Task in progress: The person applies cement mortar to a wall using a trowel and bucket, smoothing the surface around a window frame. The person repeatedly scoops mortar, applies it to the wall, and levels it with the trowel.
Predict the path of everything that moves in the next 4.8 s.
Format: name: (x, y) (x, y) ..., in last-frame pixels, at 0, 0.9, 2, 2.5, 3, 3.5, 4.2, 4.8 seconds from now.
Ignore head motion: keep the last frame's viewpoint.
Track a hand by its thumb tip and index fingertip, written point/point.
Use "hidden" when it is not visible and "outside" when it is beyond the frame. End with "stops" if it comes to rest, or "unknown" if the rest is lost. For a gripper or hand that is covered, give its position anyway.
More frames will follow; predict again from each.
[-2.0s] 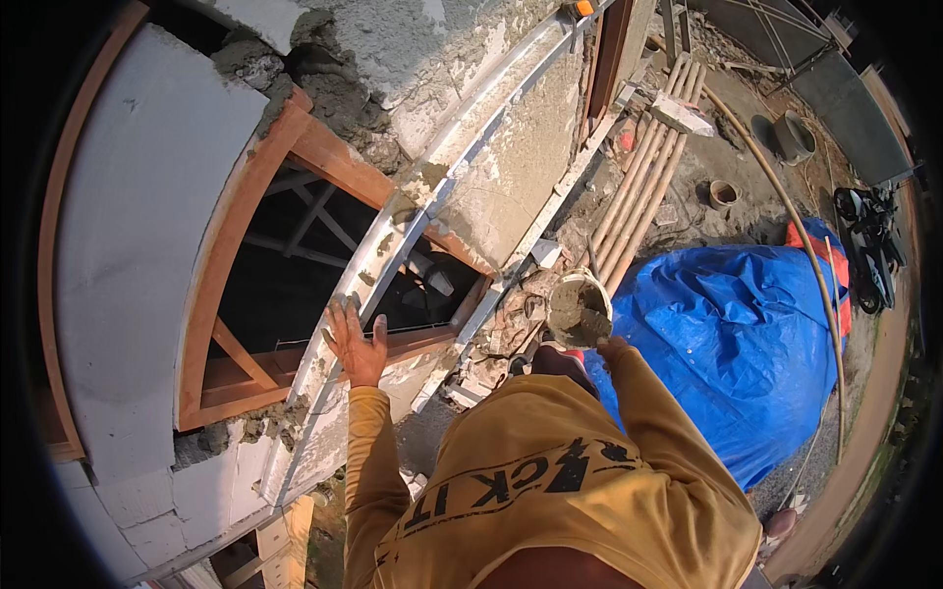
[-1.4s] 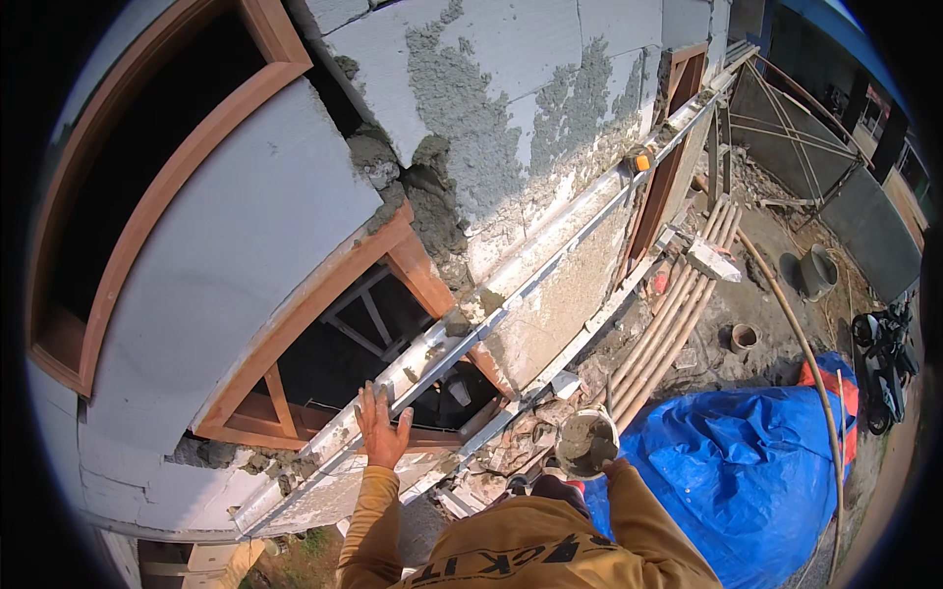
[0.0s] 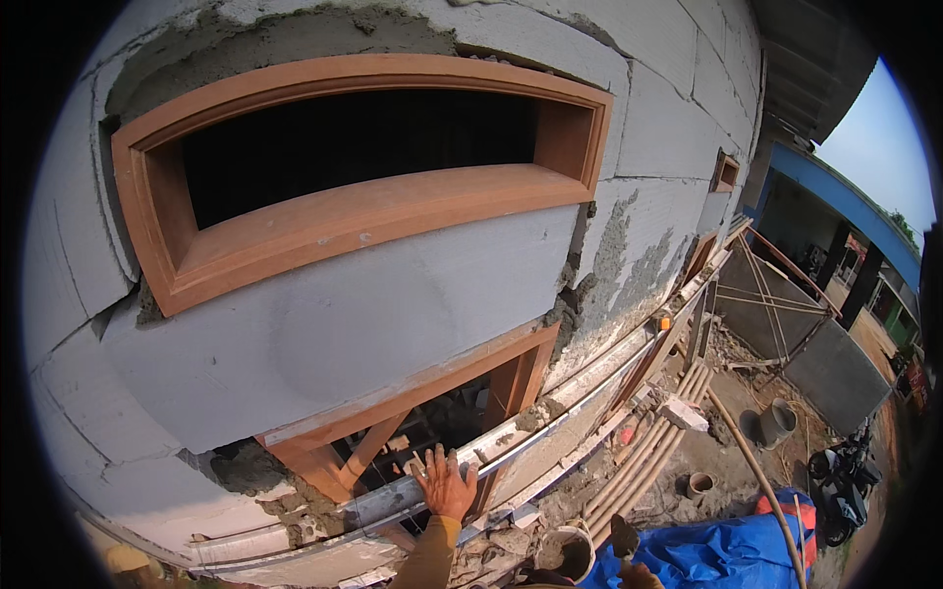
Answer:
mortar trowel: (623, 537) hidden (590, 517) (585, 518) (601, 552) (601, 573) (602, 576) (616, 579)
left hand: (473, 468)/(450, 452) outside (206, 396)/(151, 394) (486, 536)/(460, 512) (474, 545)/(463, 528) (470, 527)/(460, 516) (443, 521)/(436, 509) (476, 455)/(460, 438)
right hand: (615, 554)/(617, 559) (517, 513)/(523, 514) (554, 522)/(561, 524) (585, 536)/(591, 539) (603, 572)/(608, 577) outside outside outside

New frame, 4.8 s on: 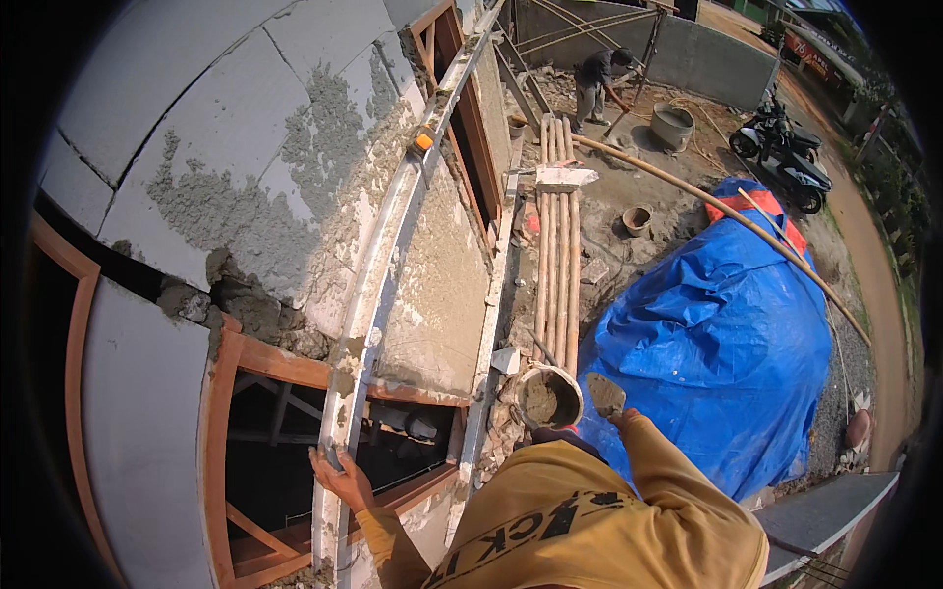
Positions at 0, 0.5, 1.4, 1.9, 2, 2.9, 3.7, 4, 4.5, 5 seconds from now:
mortar trowel: (606, 396) (616, 390) (602, 388) (604, 370) (600, 366) (550, 377) (571, 409) stops
right hand: (608, 418)/(619, 424) (612, 413)/(627, 414) (605, 417)/(617, 410) (613, 399)/(627, 392) (609, 398)/(623, 390) (560, 398)/(569, 401) (570, 421)/(582, 419) (573, 421)/(584, 418) (560, 413)/(571, 411) (566, 417)/(575, 415)

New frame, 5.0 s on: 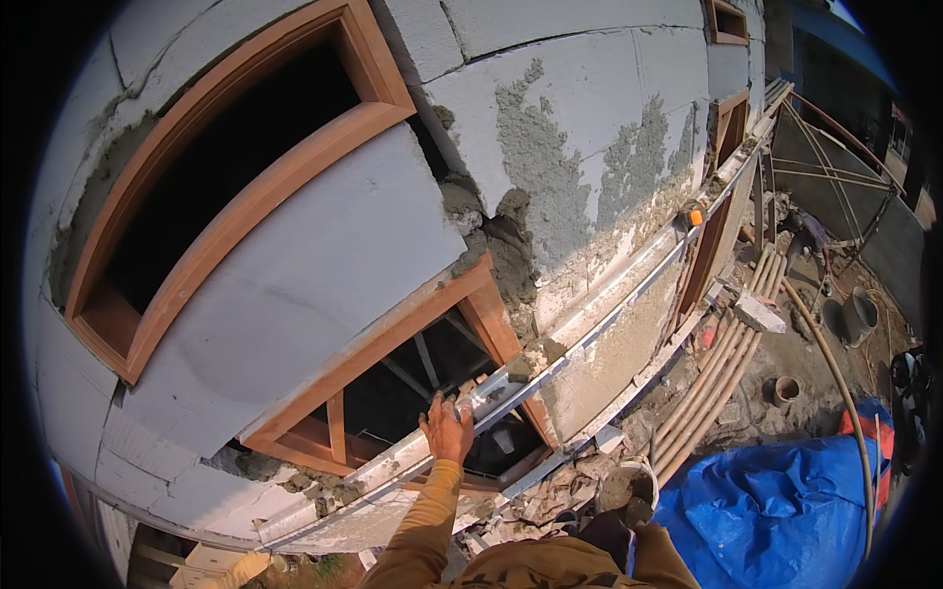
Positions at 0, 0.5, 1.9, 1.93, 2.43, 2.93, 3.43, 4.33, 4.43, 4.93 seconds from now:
mortar trowel: (637, 514) (636, 517) (619, 497) (619, 497) (619, 497) (619, 497) (619, 497) (619, 497) (619, 497) hidden
metal-handled hatchet: (652, 448) (652, 448) (652, 448) (652, 448) (652, 448) (652, 448) (653, 446) (668, 415) (685, 404) (745, 338)
left hand: (466, 409)/(451, 400) (466, 410)/(451, 399) (455, 412)/(437, 397) (455, 413)/(438, 397) (460, 407)/(442, 392) (481, 380)/(454, 364) (588, 311)/(571, 292) (597, 307)/(578, 283) (595, 308)/(576, 283) (575, 321)/(583, 291)
right hand: (633, 520)/(640, 525) (634, 528)/(640, 532) (635, 535)/(643, 538) (642, 538)/(649, 542) (684, 563)/(694, 559) (720, 436)/(723, 436) (651, 451)/(653, 455) (667, 408)/(670, 413) (683, 393)/(686, 397) (749, 343)/(742, 341)

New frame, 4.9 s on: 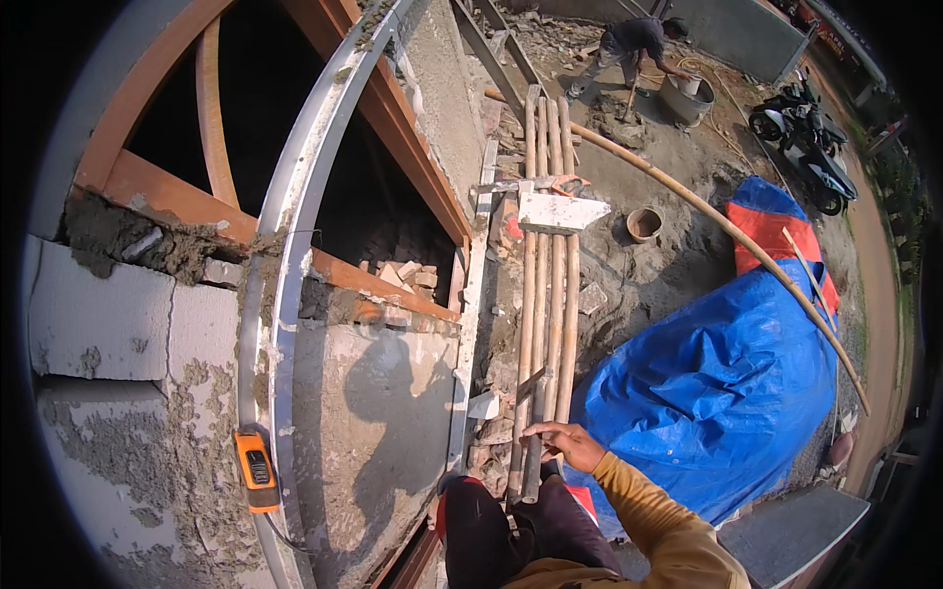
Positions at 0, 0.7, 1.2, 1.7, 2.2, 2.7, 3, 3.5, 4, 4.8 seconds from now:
metal-handled hatchet: (535, 417) (566, 290) (597, 273) (637, 349) (635, 337) (613, 324) (603, 301) (543, 264) stops
large white concrete block: (561, 212) (561, 212) (561, 212) (561, 212) (553, 213) (556, 214) (553, 234) stops
left hand: outside outside (445, 444)/(433, 442) (511, 219)/(495, 227) (528, 241)/(518, 243) (540, 220)/(524, 214) (534, 241)/(521, 235) (510, 256)/(512, 264) (508, 259)/(514, 267) (530, 260)/(523, 265)
right hand: (543, 437)/(530, 433) (574, 330)/(588, 339) (597, 300)/(606, 312) (629, 367)/(636, 378) (626, 354)/(633, 364) (612, 339)/(622, 348) (601, 318)/(609, 325) (551, 280)/(559, 288) (554, 272)/(562, 280) (561, 281)/(569, 293)

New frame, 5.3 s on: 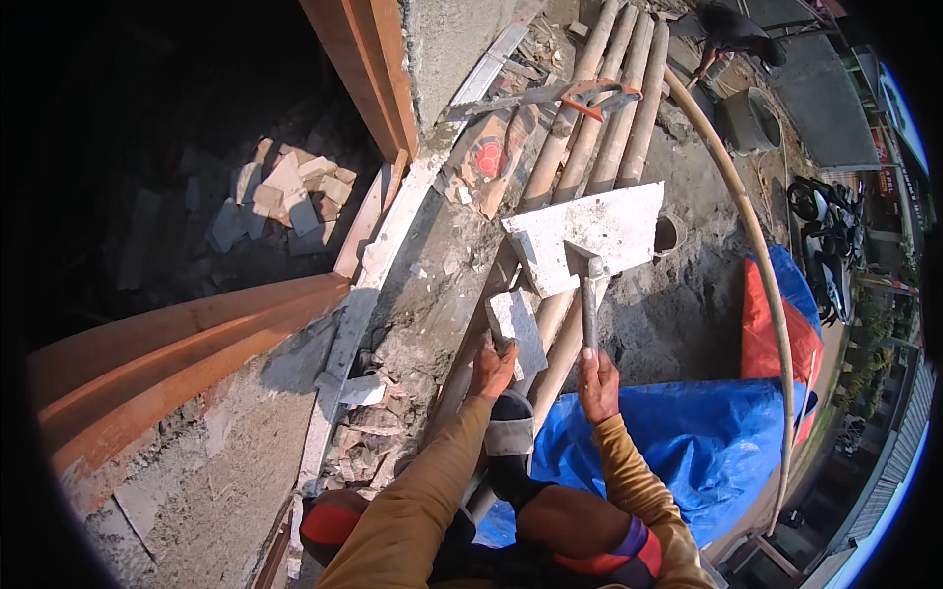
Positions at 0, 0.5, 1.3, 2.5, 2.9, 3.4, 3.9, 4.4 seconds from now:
metal-handled hatchet: (589, 297) (574, 262) (572, 280) (556, 288) (585, 306) (614, 233) (610, 248) (610, 248)
broken white block piece: (516, 331) hidden hidden (481, 318) (481, 318) (481, 318) (493, 341) (554, 340)
long white block piece: hidden hidden (513, 260) (528, 302) (528, 302) (528, 302) (503, 290) (451, 369)
short white block piece: hidden hidden hidden hidden (531, 246) (511, 238) (481, 233) (408, 294)
left hand: (503, 335)/(485, 324) (494, 239)/(505, 243) (524, 253)/(496, 244) (515, 226)/(507, 233) (542, 251)/(488, 234) (530, 257)/(489, 226) (486, 254)/(457, 231) (407, 344)/(377, 296)
right hand: (582, 350)/(581, 370) (579, 318)/(576, 338) (580, 338)/(576, 359) (577, 338)/(588, 352) (590, 358)/(590, 373) (596, 288)/(610, 284) (480, 365)/(519, 318) (539, 375)/(552, 329)

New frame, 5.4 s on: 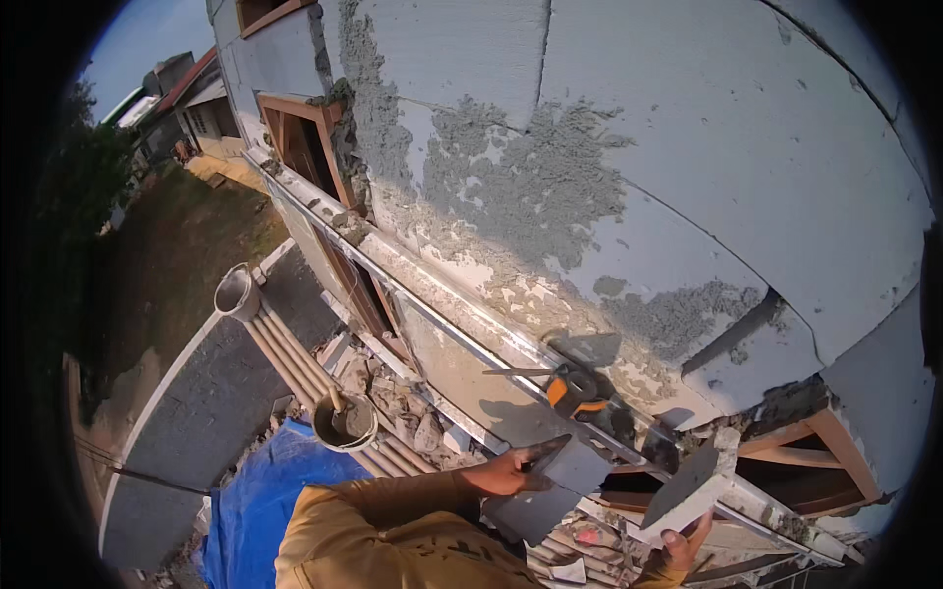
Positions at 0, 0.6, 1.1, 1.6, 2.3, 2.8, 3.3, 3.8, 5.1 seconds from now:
broken white block piece: (690, 487) (399, 273) (354, 243) (333, 222) (304, 192) (304, 192) (304, 192) (304, 192) hidden
long white block piece: (528, 508) (401, 454) (346, 347) (345, 316) (304, 230) (285, 243) (319, 208) (296, 198) (296, 198)
short white block piece: (576, 464) (389, 391) (346, 293) (344, 262) (308, 232) (307, 204) (382, 244) (475, 317) (342, 196)
left hand: (549, 491)/(565, 452) (374, 426)/(370, 390) (331, 317)/(334, 291) (334, 293)/(330, 265) (300, 224)/(291, 220) (262, 229)/(256, 227) (295, 192)/(286, 200) (389, 267)/(386, 228) (273, 183)/(270, 173)
right hand: (659, 540)/(698, 492) (453, 326)/(455, 255) (407, 284)/(417, 249) (347, 256)/(363, 236) (304, 259)/(317, 213) (305, 233)/(315, 195) (378, 283)/(393, 229) (461, 358)/(485, 311) (319, 207)/(372, 192)

